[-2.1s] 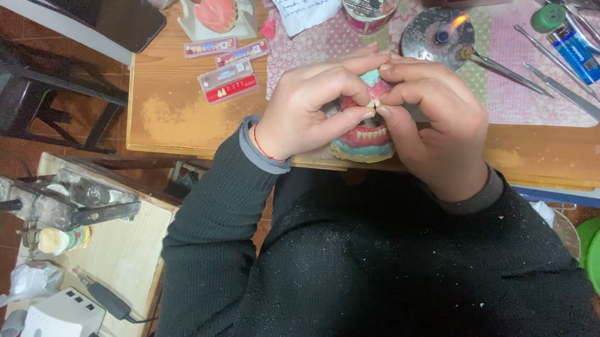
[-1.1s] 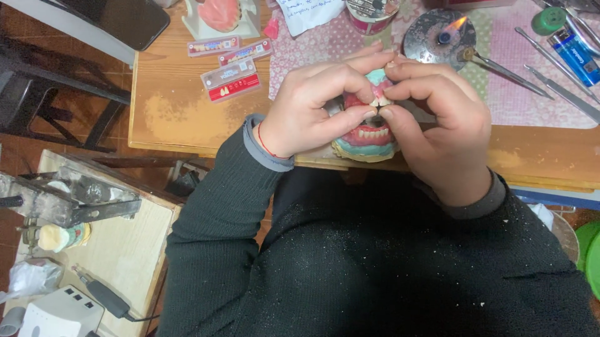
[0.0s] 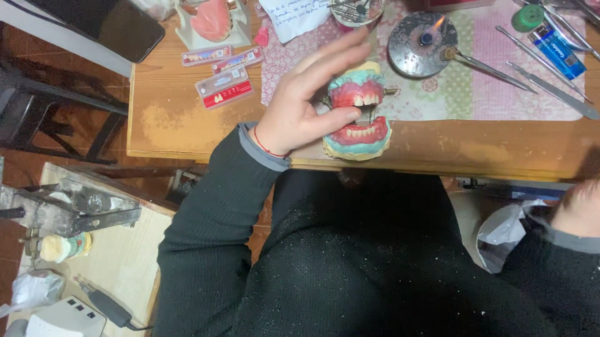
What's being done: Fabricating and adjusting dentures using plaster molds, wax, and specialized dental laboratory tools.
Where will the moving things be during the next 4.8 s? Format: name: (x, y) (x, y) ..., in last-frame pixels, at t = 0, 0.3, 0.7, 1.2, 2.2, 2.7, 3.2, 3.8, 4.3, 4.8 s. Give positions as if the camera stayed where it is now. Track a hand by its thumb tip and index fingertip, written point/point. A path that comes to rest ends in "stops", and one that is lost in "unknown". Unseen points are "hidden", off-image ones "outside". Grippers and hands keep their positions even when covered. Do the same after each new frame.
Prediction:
dental articulator with wax dentures on plaster casts: (358, 112) (368, 108) (364, 108) (361, 98) (355, 101) (359, 100) (360, 97) (363, 102) (363, 112) (365, 114)
plastic alcohol torch bottle: hidden hidden hidden hidden (417, 105) (425, 95) outside hidden hidden hidden
left hand: (357, 114)/(360, 55) (367, 108)/(359, 95) (359, 102)/(351, 97) (352, 95)/(343, 90) (351, 100)/(347, 41) (354, 103)/(350, 40) (344, 86)/(351, 35) (344, 97)/(353, 50) (344, 116)/(360, 71) (351, 156)/(365, 71)

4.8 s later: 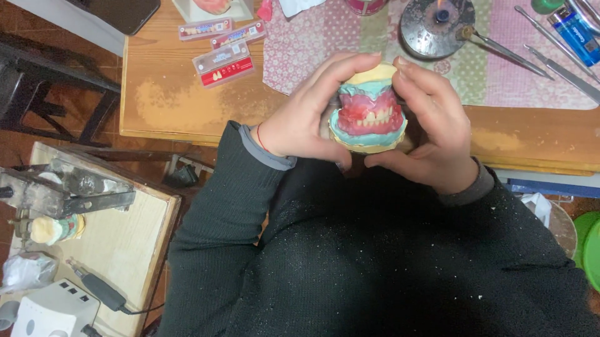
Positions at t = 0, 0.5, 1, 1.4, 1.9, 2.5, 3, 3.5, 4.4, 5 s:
left hand: (352, 153)/(369, 63) (369, 147)/(370, 67) (372, 148)/(372, 68) (373, 148)/(372, 71) (373, 151)/(373, 72) (371, 152)/(374, 74) (369, 157)/(374, 69) (364, 162)/(368, 66) (362, 166)/(364, 54) (362, 167)/(362, 55)
right hand: (364, 160)/(396, 78) (384, 129)/(392, 93) (384, 119)/(393, 99) (382, 120)/(391, 99) (382, 120)/(392, 102) (384, 121)/(394, 101) (395, 125)/(406, 108) (374, 158)/(394, 130) (373, 148)/(398, 122) (373, 148)/(399, 122)

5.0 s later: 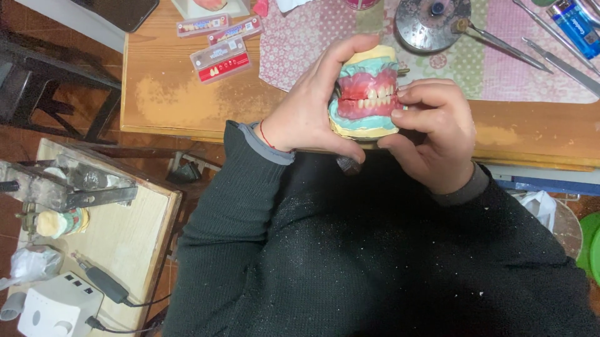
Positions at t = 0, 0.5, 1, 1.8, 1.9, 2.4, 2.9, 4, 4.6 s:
dental articulator with wax dentures on plaster casts: (366, 95) (364, 80) (375, 67) (364, 56) (362, 61) (358, 66) stops
double-ended metal wax carver: (558, 39) (558, 39) (558, 39) (558, 39) (578, 15) (587, 27) (520, 87) (518, 76) (515, 64)
left hand: (363, 161)/(363, 45) (366, 149)/(356, 33) (371, 126)/(365, 18) (361, 119)/(356, 1) (361, 121)/(355, 1) (358, 124)/(350, 14) (359, 123)/(354, 13) (364, 126)/(354, 18) (363, 127)/(353, 22)
right hand: (374, 141)/(400, 115) (372, 125)/(400, 95) (385, 100)/(418, 74) outside outside (599, 61)/outside (440, 76)/(463, 73) (421, 74)/(448, 67) (416, 73)/(444, 63)

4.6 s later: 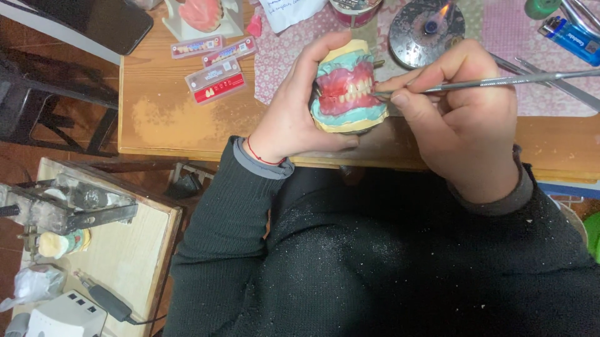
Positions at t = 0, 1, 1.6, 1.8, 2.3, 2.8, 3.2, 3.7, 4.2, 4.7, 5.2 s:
double-ended metal wax carver: (489, 82) (487, 70) (480, 94) (476, 116) (471, 122) (472, 112) (460, 148) (456, 148) (458, 140) (424, 178) (410, 184)
right hand: (399, 91)/(424, 81) (394, 87)/(418, 80) (410, 93)/(436, 84) (398, 103)/(424, 97) (388, 101)/(408, 101) (397, 102)/(416, 96) (387, 115)/(412, 111) (374, 109)/(398, 111) (373, 105)/(396, 106) (371, 131)/(381, 131) (361, 132)/(367, 128)

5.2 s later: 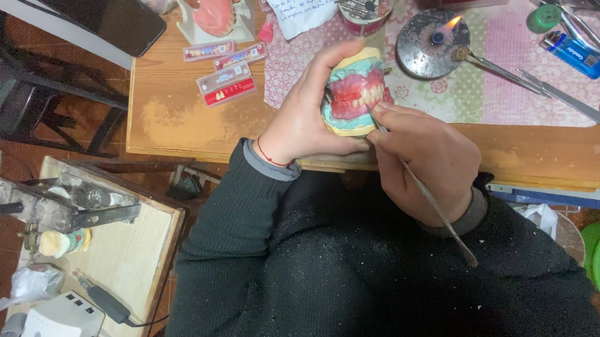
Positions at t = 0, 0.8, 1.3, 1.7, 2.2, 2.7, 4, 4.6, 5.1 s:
dental articulator with wax dentures on plaster casts: (356, 93) (356, 94) (357, 99) (354, 102) (353, 103) (353, 100) (347, 96) (348, 83) (350, 88)
plastic alcohol torch bottle: hidden hidden hidden hidden hidden hidden outside (514, 129) (409, 124)
double-ended metal wax carver: (422, 187) (460, 152) (454, 150) (418, 159) (419, 156) (409, 155) (549, 65) stops
left hand: (366, 145)/(352, 50) (361, 148)/(350, 50) (355, 155)/(353, 55) (356, 155)/(352, 57) (355, 154)/(352, 58) (355, 153)/(350, 57) (348, 155)/(336, 53) (361, 135)/(327, 42) (364, 137)/(336, 50)
right hand: (373, 135)/(380, 131) (399, 128)/(421, 124) (424, 115)/(419, 110) (392, 133)/(395, 133) (391, 130)/(397, 130) (384, 132)/(388, 132) outside (465, 147)/(512, 118) (376, 149)/(416, 108)

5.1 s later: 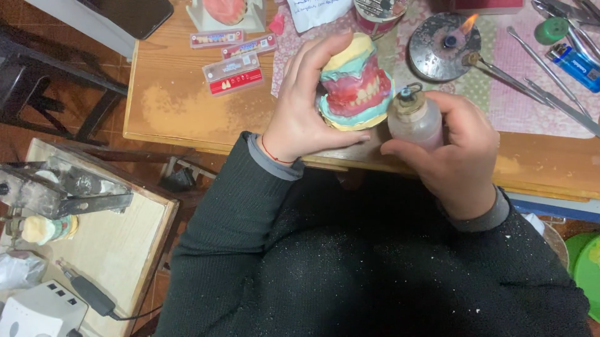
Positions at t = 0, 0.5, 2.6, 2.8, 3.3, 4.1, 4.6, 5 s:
dental articulator with wax dentures on plaster casts: (354, 83) (359, 85) (349, 85) (356, 102) (369, 115) (369, 82) (361, 75) (360, 83)
left hand: (367, 134)/(342, 45) (366, 140)/(342, 48) (351, 140)/(336, 44) (361, 155)/(348, 53) (361, 139)/(371, 67) (340, 22)/(356, 25) (373, 142)/(318, 69) (370, 133)/(336, 79)
right hand: (379, 145)/(420, 104) (392, 141)/(433, 98) (571, 154)/(569, 150) (476, 143)/(482, 128) (368, 159)/(401, 88) (367, 135)/(401, 69) (511, 109)/(521, 99) (524, 110)/(520, 97)

